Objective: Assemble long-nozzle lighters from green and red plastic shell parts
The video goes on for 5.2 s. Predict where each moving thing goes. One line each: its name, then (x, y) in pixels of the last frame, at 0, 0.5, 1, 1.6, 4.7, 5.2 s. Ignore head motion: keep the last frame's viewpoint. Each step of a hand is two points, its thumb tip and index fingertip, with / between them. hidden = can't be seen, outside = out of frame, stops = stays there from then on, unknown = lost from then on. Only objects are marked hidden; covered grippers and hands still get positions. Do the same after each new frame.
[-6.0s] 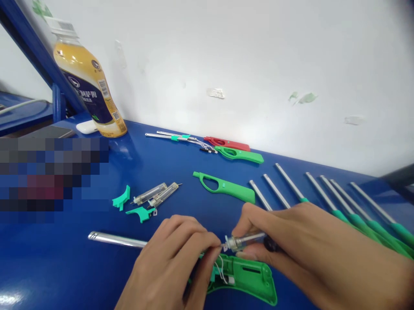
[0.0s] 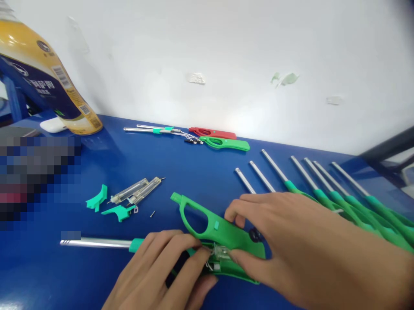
clear lighter fuel tank: (225, 253) (228, 252) (223, 251) (228, 245) (232, 250) (232, 250)
green lighter shell cover: (219, 228) (217, 199) stops
screwdriver with red and clear handle: (256, 235) (263, 244) (320, 209) (322, 208) (259, 219) (311, 204)
right hand: (232, 249)/(237, 240) (236, 245)/(231, 233) (245, 247)/(239, 262) (240, 252)/(238, 253) (238, 236)/(238, 233) (248, 216)/(230, 207)

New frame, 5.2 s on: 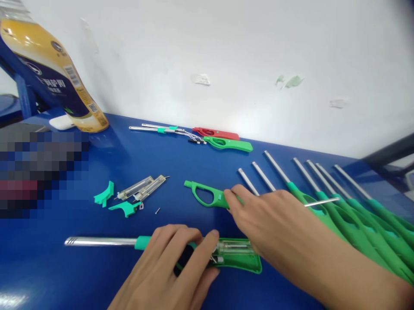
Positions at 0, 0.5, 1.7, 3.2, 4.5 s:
green lighter shell cover: (220, 198) (225, 197) (229, 202) (210, 254) (211, 254)
green lighter body with long metal nozzle: (208, 253) (208, 253) (208, 253) (201, 259) (201, 256)
screwdriver with red and clear handle: (314, 204) (325, 200) (315, 187) (307, 217) (314, 233)
left hand: (205, 261)/(216, 237) (177, 235)/(203, 224) (175, 218)/(184, 200) (142, 246)/(177, 244) (125, 251)/(157, 237)
right hand: (251, 215)/(233, 206) (257, 211)/(240, 207) (239, 208)/(235, 203) (229, 249)/(218, 247) (222, 265)/(217, 239)

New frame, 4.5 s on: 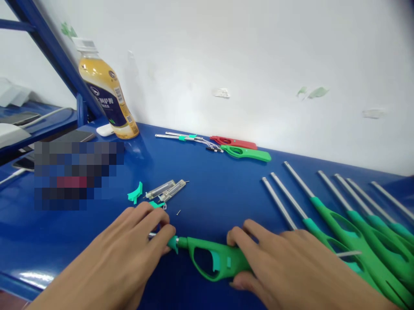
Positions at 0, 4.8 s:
green lighter shell cover: (228, 261) (273, 281)
green lighter body with long metal nozzle: (217, 262) (257, 282)
screwdriver with red and clear handle: (344, 254) (343, 285)
left hand: (148, 246)/(176, 236) (193, 269)/(206, 258)
right hand: (239, 274)/(234, 246) outside/(251, 260)

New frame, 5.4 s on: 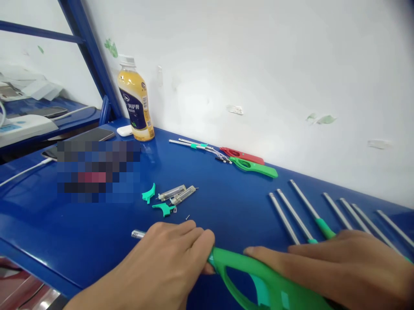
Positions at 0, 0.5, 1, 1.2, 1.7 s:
green lighter shell cover: (275, 284) (267, 276) (227, 252) (221, 256) hidden
green lighter body with long metal nozzle: (260, 286) (251, 279) (217, 256) (210, 251) (209, 261)
screwdriver with red and clear handle: hidden hidden hidden (331, 241) (282, 215)
left hand: (187, 257)/(201, 270) (180, 248)/(201, 250) (183, 252)/(203, 244) (175, 248)/(192, 252) (169, 239)/(192, 232)

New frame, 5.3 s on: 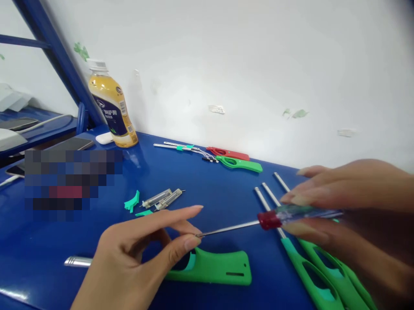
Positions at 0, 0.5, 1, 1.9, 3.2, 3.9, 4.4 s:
screwdriver with red and clear handle: hidden hidden (289, 248) (287, 251) (278, 245) (290, 250) (290, 249)
left hand: (198, 230)/(192, 214) (245, 253)/(256, 258) (242, 261)/(255, 267) (243, 275)/(257, 259) (222, 270)/(233, 254) (223, 270)/(235, 247) (224, 268)/(233, 246)

